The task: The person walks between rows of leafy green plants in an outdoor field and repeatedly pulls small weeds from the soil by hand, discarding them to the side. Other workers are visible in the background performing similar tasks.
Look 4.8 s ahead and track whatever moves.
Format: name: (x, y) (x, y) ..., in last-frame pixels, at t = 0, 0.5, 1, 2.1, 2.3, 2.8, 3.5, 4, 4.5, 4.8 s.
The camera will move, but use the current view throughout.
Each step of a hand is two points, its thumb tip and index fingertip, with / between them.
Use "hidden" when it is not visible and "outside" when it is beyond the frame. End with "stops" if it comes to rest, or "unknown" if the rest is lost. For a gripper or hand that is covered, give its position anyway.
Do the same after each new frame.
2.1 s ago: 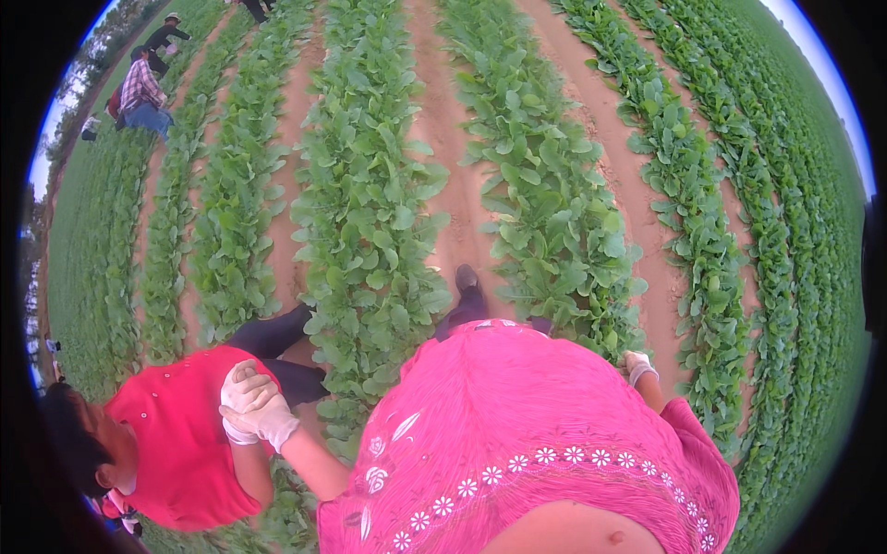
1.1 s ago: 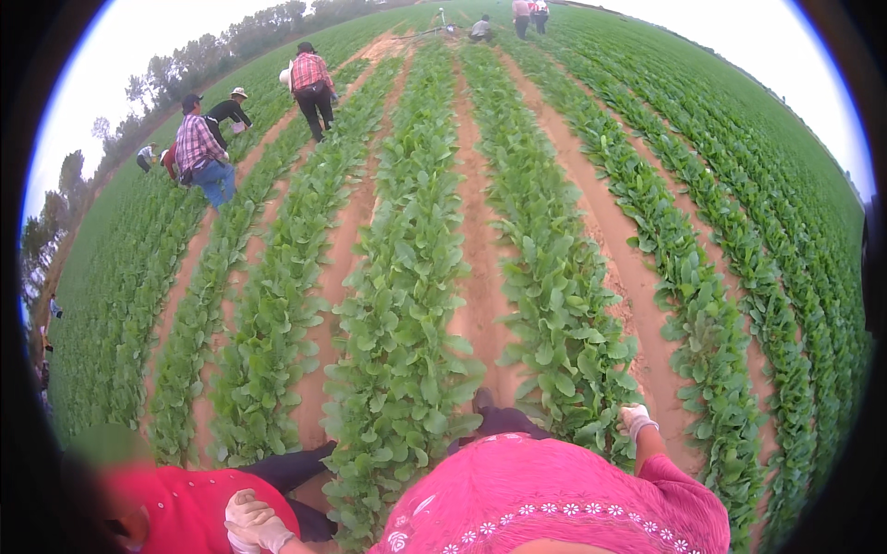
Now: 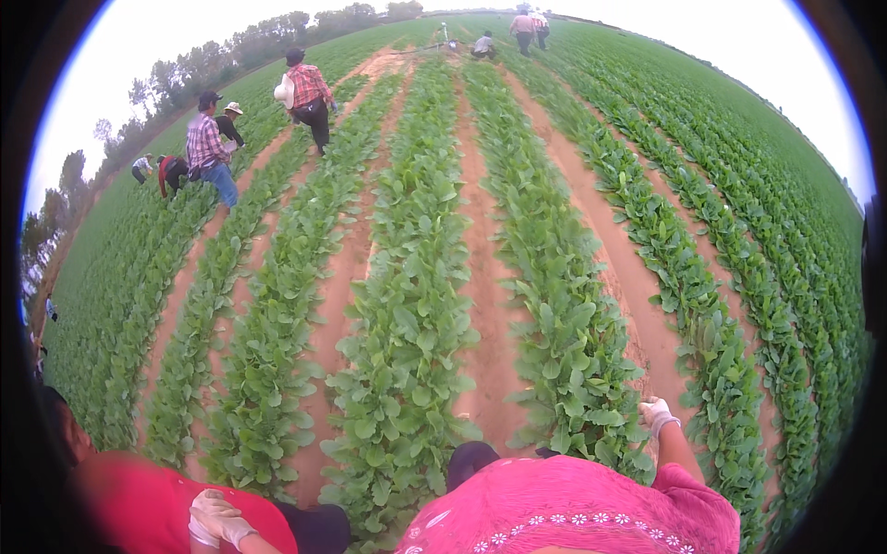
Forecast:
long-bladed grass weed bunch: hidden hidden hidden (517, 403) (511, 414) (507, 418) (507, 436) (535, 391) (486, 321) (521, 329)
left hand: (197, 501)/(214, 490) (248, 480)/(269, 480) (226, 436)/(253, 425) (248, 354)/(278, 356) (220, 323)/(243, 334) (265, 271)/(268, 294) (330, 252)/(350, 265) (366, 233)/(380, 243) (382, 223)/(383, 244) (384, 218)/(383, 238)
right hand: (639, 411)/(640, 404) (645, 397)/(648, 392) (603, 331)/(605, 330) (544, 341)/(544, 347) (535, 364)/(535, 367) (536, 355)/(536, 364) (532, 376)/(533, 380) (531, 309)/(529, 313) (504, 277)/(503, 279) (513, 269)/(513, 271)

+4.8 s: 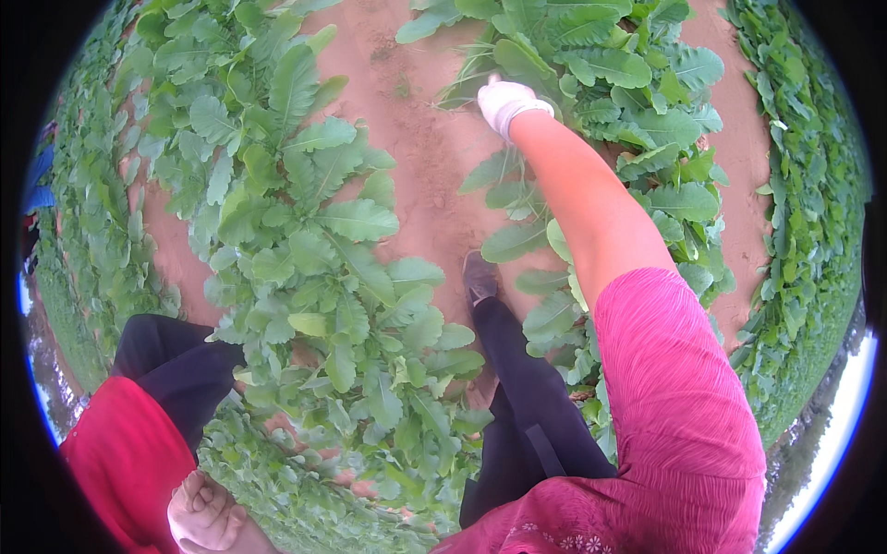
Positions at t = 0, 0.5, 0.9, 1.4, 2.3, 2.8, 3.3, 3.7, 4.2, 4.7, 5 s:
long-bladed grass weed bunch: (516, 163) (535, 143) (532, 131) (441, 159) (414, 127) (414, 127) (414, 127) (414, 127) hidden hidden hidden
small thin grass sprig: hidden hidden hidden hidden hidden hidden hidden hidden hidden (295, 13) outside
left hand: (184, 548)/(193, 482) (159, 519)/(174, 465) unknown
right hand: (498, 105)/(497, 101) (531, 80)/(529, 74) (540, 85)/(539, 83) (463, 88)/(459, 72) (707, 353)/(704, 338) (685, 401)/(684, 393) (698, 236)/(693, 226) (563, 27)/(568, 27) outside outside outside

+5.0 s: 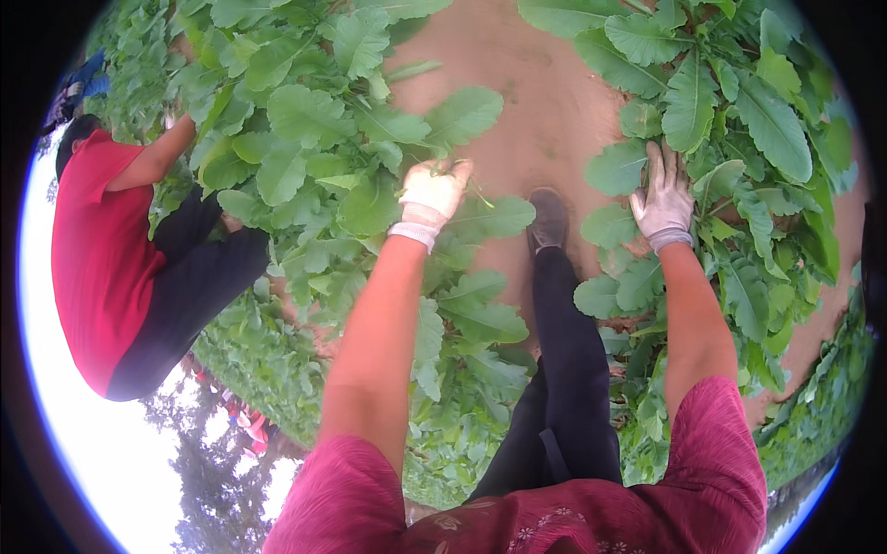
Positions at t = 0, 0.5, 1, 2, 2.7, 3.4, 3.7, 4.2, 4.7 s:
small thin grass sprig: (455, 175) (477, 88) (477, 88) (477, 88) hidden hidden hidden hidden hidden
left hand: (469, 166)/(463, 168) (412, 98)/(382, 90) (420, 119)/(402, 121) (402, 422)/(402, 398) (337, 474)/(345, 460) (304, 375)/(317, 365) (241, 310)/(265, 309) (242, 254)/(263, 255) (163, 194)/(189, 200)
right hand: (638, 191)/(653, 142) (641, 194)/(655, 144) (644, 194)/(656, 144) (645, 181)/(657, 146) (685, 420)/(688, 407) (795, 359)/(802, 356) (842, 234)/(831, 211) unknown

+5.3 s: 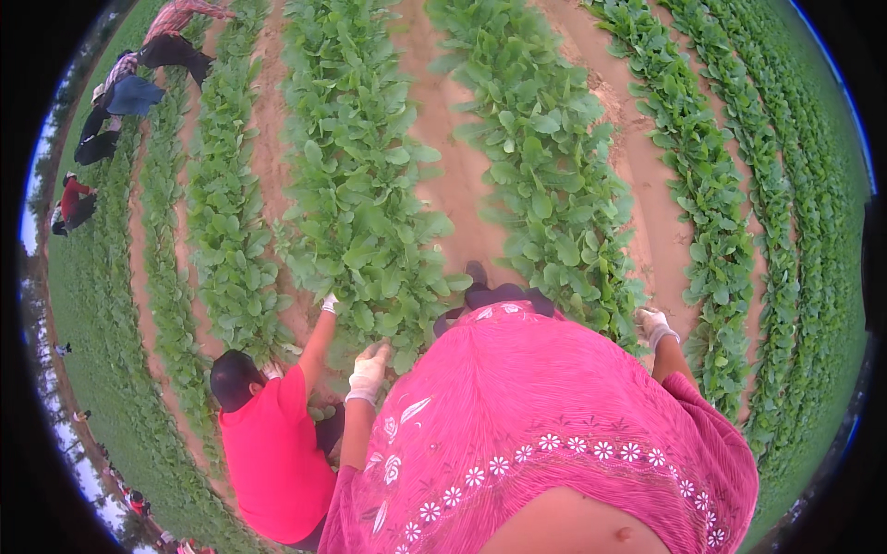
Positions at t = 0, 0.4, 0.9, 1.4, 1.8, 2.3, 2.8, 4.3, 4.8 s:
left hand: (386, 350)/(388, 347) (355, 353)/(358, 357) (349, 296)/(351, 304) (331, 213)/(334, 224) (351, 195)/(353, 207) (342, 151)/(345, 164) (348, 93)/(355, 106) (363, 106)/(369, 117) (333, 96)/(337, 109)
right hand: (638, 314)/(638, 309) (622, 278)/(621, 274) (607, 220)/(605, 220) (594, 117)/(596, 119) (590, 129)/(589, 132) (502, 27)/(504, 33) (417, 10)/(422, 14) (431, 13)/(440, 18) (494, 25)/(497, 31)

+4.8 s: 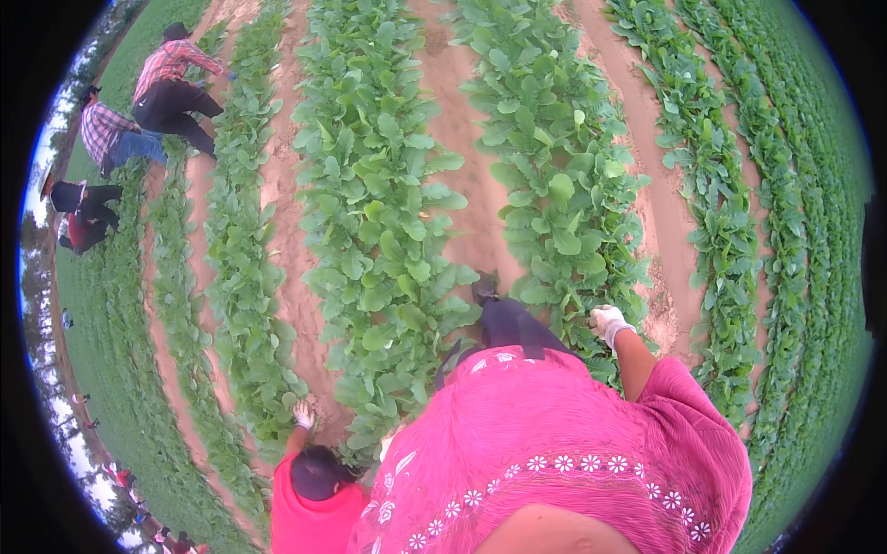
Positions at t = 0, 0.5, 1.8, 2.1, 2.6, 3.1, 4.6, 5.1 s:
left hand: (405, 420)/(408, 421) (373, 337)/(368, 339) (373, 176)/(370, 186) (354, 121)/(351, 132) (364, 59)/(364, 73) outside outside outside
right hand: (591, 311)/(590, 308) (601, 295)/(602, 292) (597, 180)/(598, 181) (585, 91)/(587, 94) (557, 106)/(557, 109) (549, 51)/(552, 57) outside outside

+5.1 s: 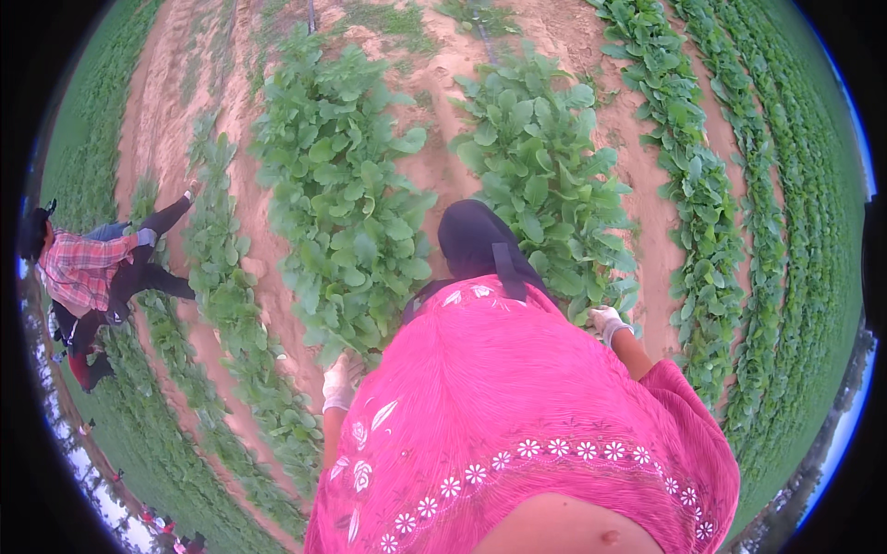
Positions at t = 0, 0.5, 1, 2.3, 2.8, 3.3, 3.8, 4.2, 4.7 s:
leafy weed with white roots: hidden hidden hidden (389, 81) (400, 65) stops
small green weed tuft: hidden hidden hidden hidden hidden hidden (486, 104) (462, 52) hidden
left hand: (344, 355)/(350, 352) (328, 340)/(330, 339) (343, 197)/(343, 202) (398, 86)/(391, 87) (383, 92)/(379, 91) (473, 89)/(473, 84) (487, 107)/(482, 105) (471, 59)/(467, 61) (504, 86)/(502, 82)
right hand: (587, 310)/(587, 309) (541, 210)/(540, 206) (502, 162)/(507, 162) (487, 143)/(499, 126) (481, 144)/(495, 128) (477, 142)/(492, 129) stops

